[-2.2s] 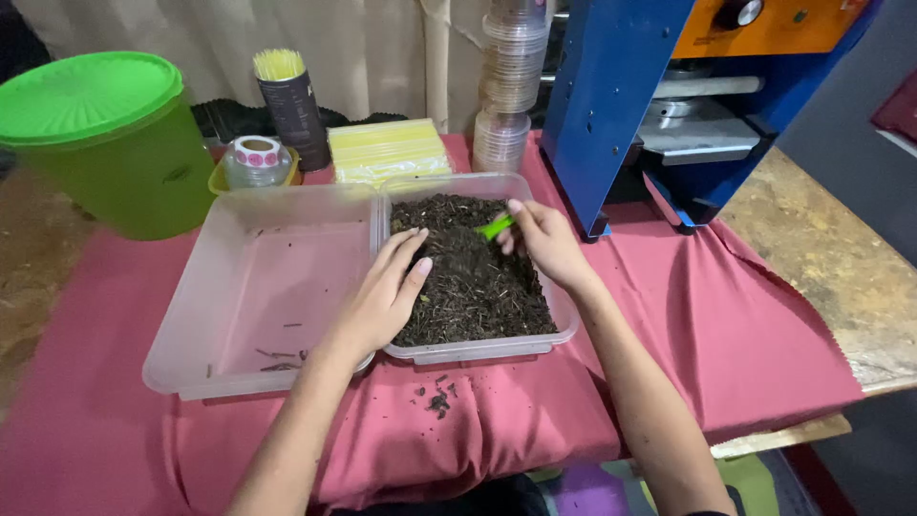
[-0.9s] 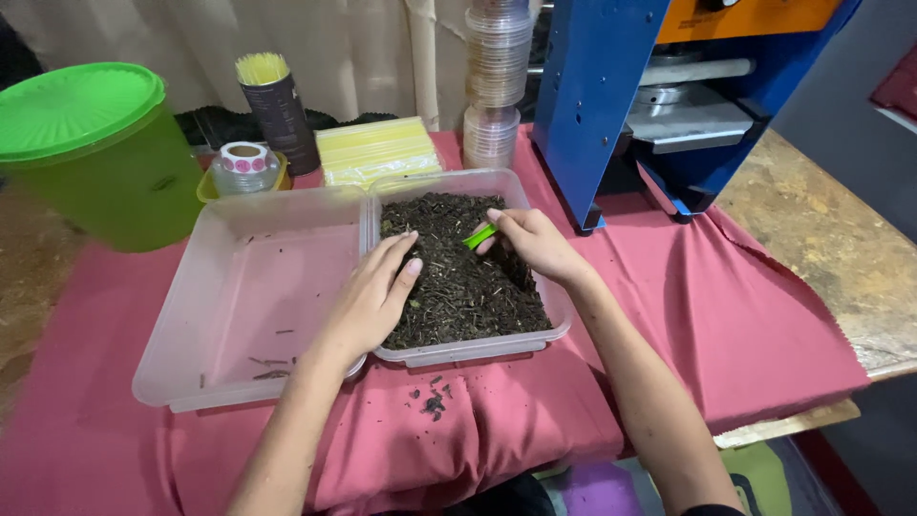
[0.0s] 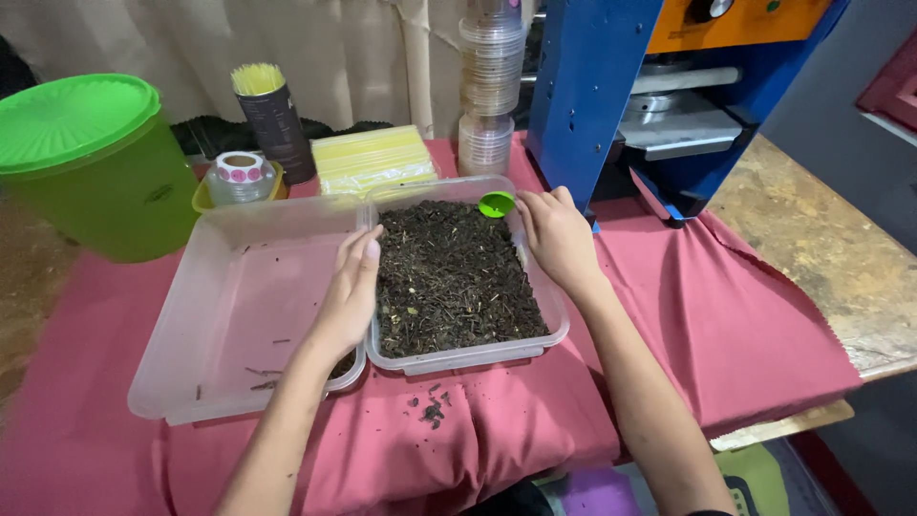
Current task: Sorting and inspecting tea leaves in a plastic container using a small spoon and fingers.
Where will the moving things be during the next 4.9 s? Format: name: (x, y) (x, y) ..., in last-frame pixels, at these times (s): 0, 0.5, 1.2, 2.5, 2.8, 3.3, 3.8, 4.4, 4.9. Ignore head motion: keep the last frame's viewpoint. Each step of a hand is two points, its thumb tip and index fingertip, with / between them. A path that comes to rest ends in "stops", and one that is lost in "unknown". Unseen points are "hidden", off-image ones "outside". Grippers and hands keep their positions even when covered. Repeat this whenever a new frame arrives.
small green plastic spoon: (499, 205) (473, 237) (484, 257) (479, 266) (476, 266) (479, 243) (479, 243) (473, 258) (470, 255)
left hand: (371, 235)/(381, 227) (366, 236)/(376, 227) (416, 270)/(397, 241) (434, 319)/(437, 304) (426, 300)/(427, 293) (417, 283)/(421, 270) (409, 279)/(413, 269) (378, 272)/(373, 264) (369, 282)/(361, 278)
right hand: (518, 206)/(516, 195) (500, 221)/(509, 243) (493, 232)/(502, 260) (480, 242)/(478, 271) (478, 241)/(472, 267) (456, 251)/(452, 238) (428, 295)/(417, 275) (483, 242)/(489, 245) (467, 268)/(471, 266)

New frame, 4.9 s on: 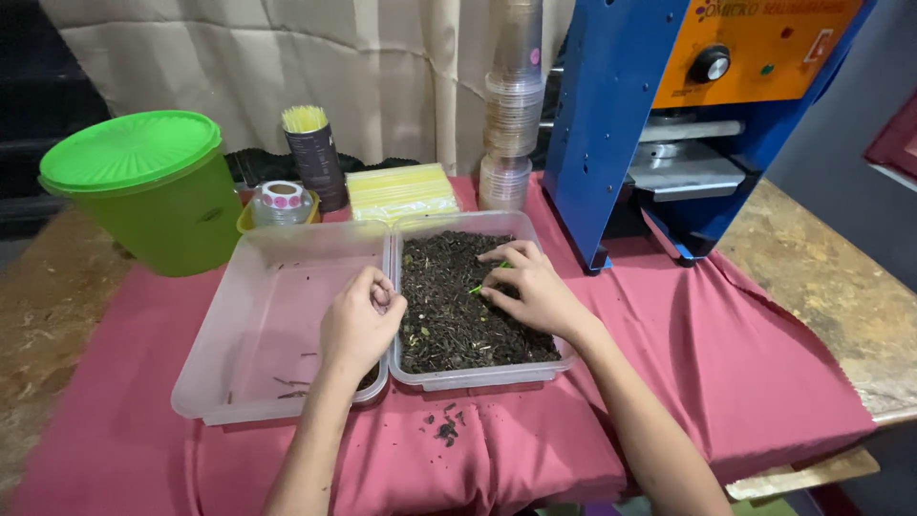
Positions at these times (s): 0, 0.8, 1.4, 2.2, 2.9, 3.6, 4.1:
small green plastic spoon: (490, 278) (490, 275) (496, 273) (487, 274) (484, 281) (506, 273) (515, 257)
left hand: (395, 301)/(388, 297) (395, 295)/(383, 286) (393, 324)/(375, 310) (378, 313)/(377, 310) (386, 313)/(380, 327) (381, 305)/(374, 325) (381, 320)/(380, 291)
right hand: (485, 293)/(488, 292) (494, 266)/(507, 280) (522, 314)/(523, 303) (495, 271)/(511, 255) (489, 273)/(485, 266) (515, 242)/(511, 263) (527, 234)/(515, 245)

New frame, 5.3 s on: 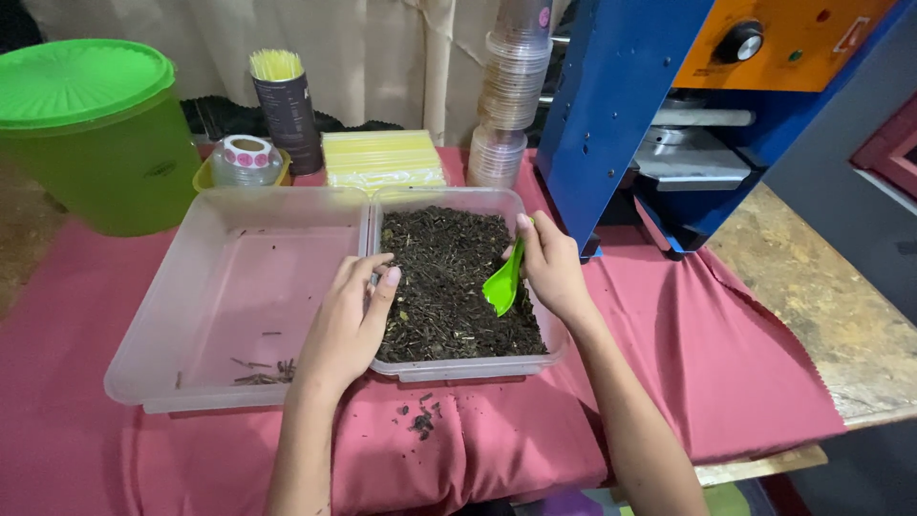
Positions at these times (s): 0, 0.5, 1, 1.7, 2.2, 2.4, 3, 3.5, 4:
small green plastic spoon: (506, 281) (518, 254) (516, 235) (502, 221) (505, 227) (505, 235) (493, 230) (475, 241) (484, 236)
right hand: (518, 221)/(512, 242) (545, 208)/(535, 218) (522, 219)/(521, 218) (512, 241)/(507, 226) (510, 239)/(512, 228) (509, 238)/(518, 230) (506, 238)/(508, 233) (496, 243)/(493, 239) (504, 240)/(503, 242)

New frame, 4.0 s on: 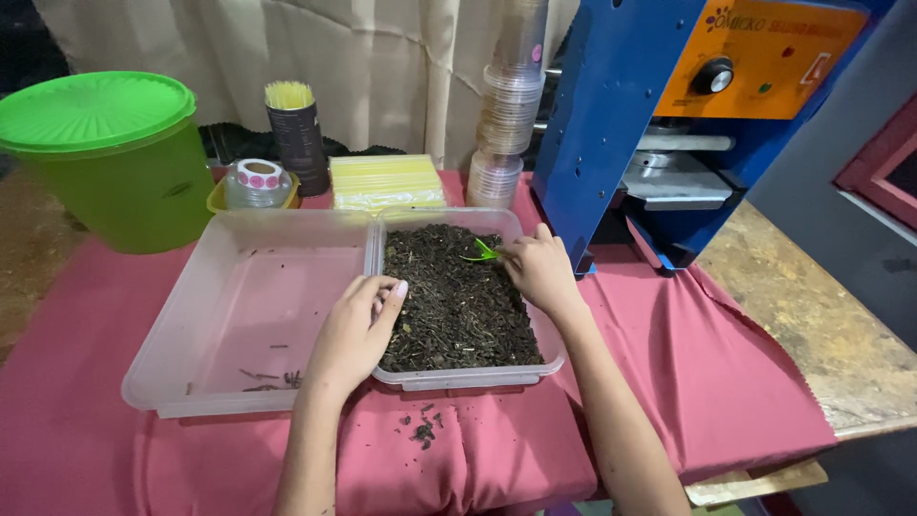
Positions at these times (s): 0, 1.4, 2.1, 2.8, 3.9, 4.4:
small green plastic spoon: (484, 254) (482, 246) (479, 254) (450, 270) (437, 298) (442, 303)
left hand: (402, 287)/(401, 285) (403, 286)/(400, 284) (404, 285)/(399, 283) (381, 298)/(399, 282) (395, 290)/(397, 284) (395, 299)/(395, 299)
right hand: (504, 258)/(503, 260) (504, 253)/(499, 246) (498, 261)/(490, 254) (490, 270)/(480, 260) (479, 293)/(467, 283) (475, 296)/(464, 288)

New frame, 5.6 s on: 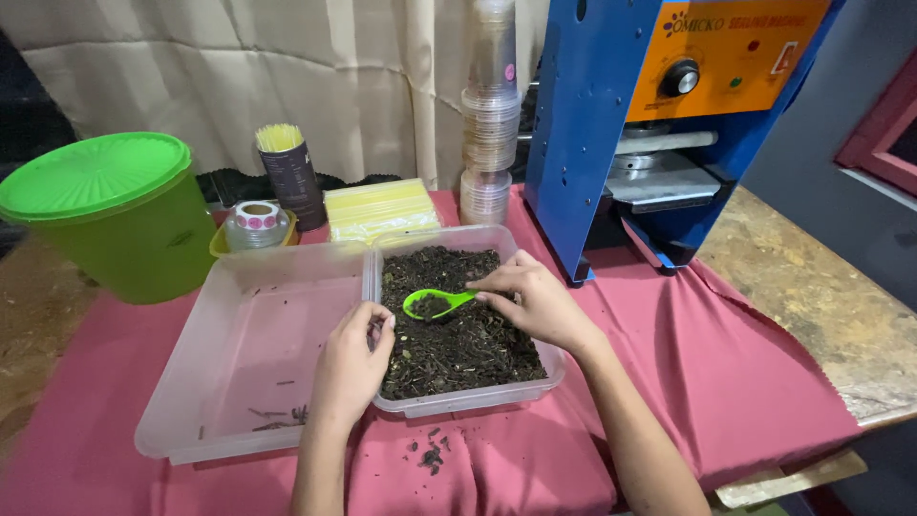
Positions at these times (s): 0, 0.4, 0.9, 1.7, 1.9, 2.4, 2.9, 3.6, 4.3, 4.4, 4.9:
small green plastic spoon: (443, 301) (463, 299) (455, 291) stops
left hand: (388, 326)/(389, 324) (386, 324)/(393, 317) (389, 323)/(396, 313) (408, 329)/(413, 325) (409, 333)/(412, 330) (406, 330)/(409, 327) (402, 328)/(402, 326) (403, 329)/(405, 326) (404, 332)/(404, 334) stops
right hand: (476, 299)/(470, 294) (473, 313)/(474, 304) (448, 326)/(446, 321) (421, 330)/(417, 324) (418, 335)/(415, 325) (427, 322)/(425, 317) (428, 327)/(422, 316) (425, 330)/(421, 319) (426, 328)/(421, 321) (429, 328)/(426, 320) (428, 328)/(431, 324)

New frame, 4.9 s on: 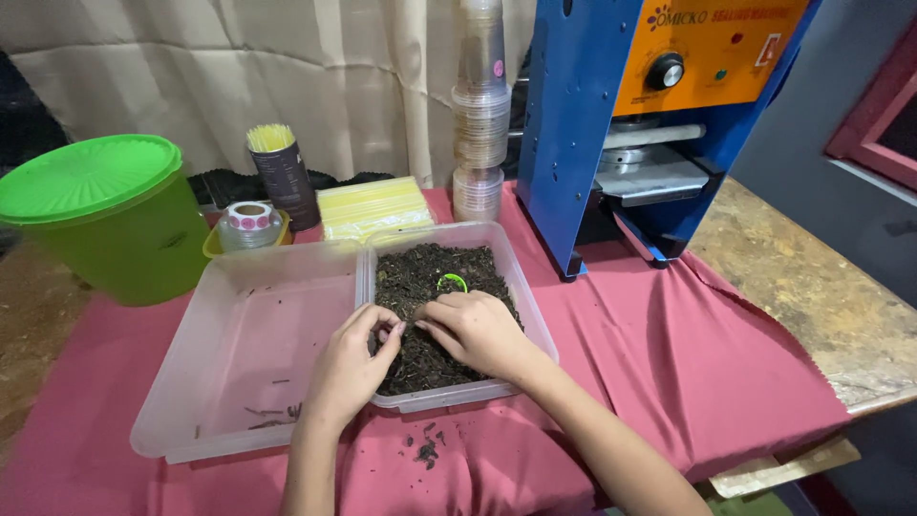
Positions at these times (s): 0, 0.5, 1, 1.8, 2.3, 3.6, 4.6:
small green plastic spoon: (453, 285) (453, 285) (448, 291) (425, 298) (418, 308) (422, 290) (426, 295)
left hand: (399, 329)/(396, 335) (365, 320)/(359, 321) (322, 309)/(320, 329) (388, 317)/(387, 298) (383, 318)/(385, 311) (389, 317)/(380, 328) (362, 316)/(369, 309)
right hand: (422, 324)/(425, 320) (456, 284)/(458, 279) (464, 319)/(460, 312) (476, 290)/(466, 288) (468, 299)/(463, 306) (460, 299)/(457, 297) (374, 325)/(377, 313)

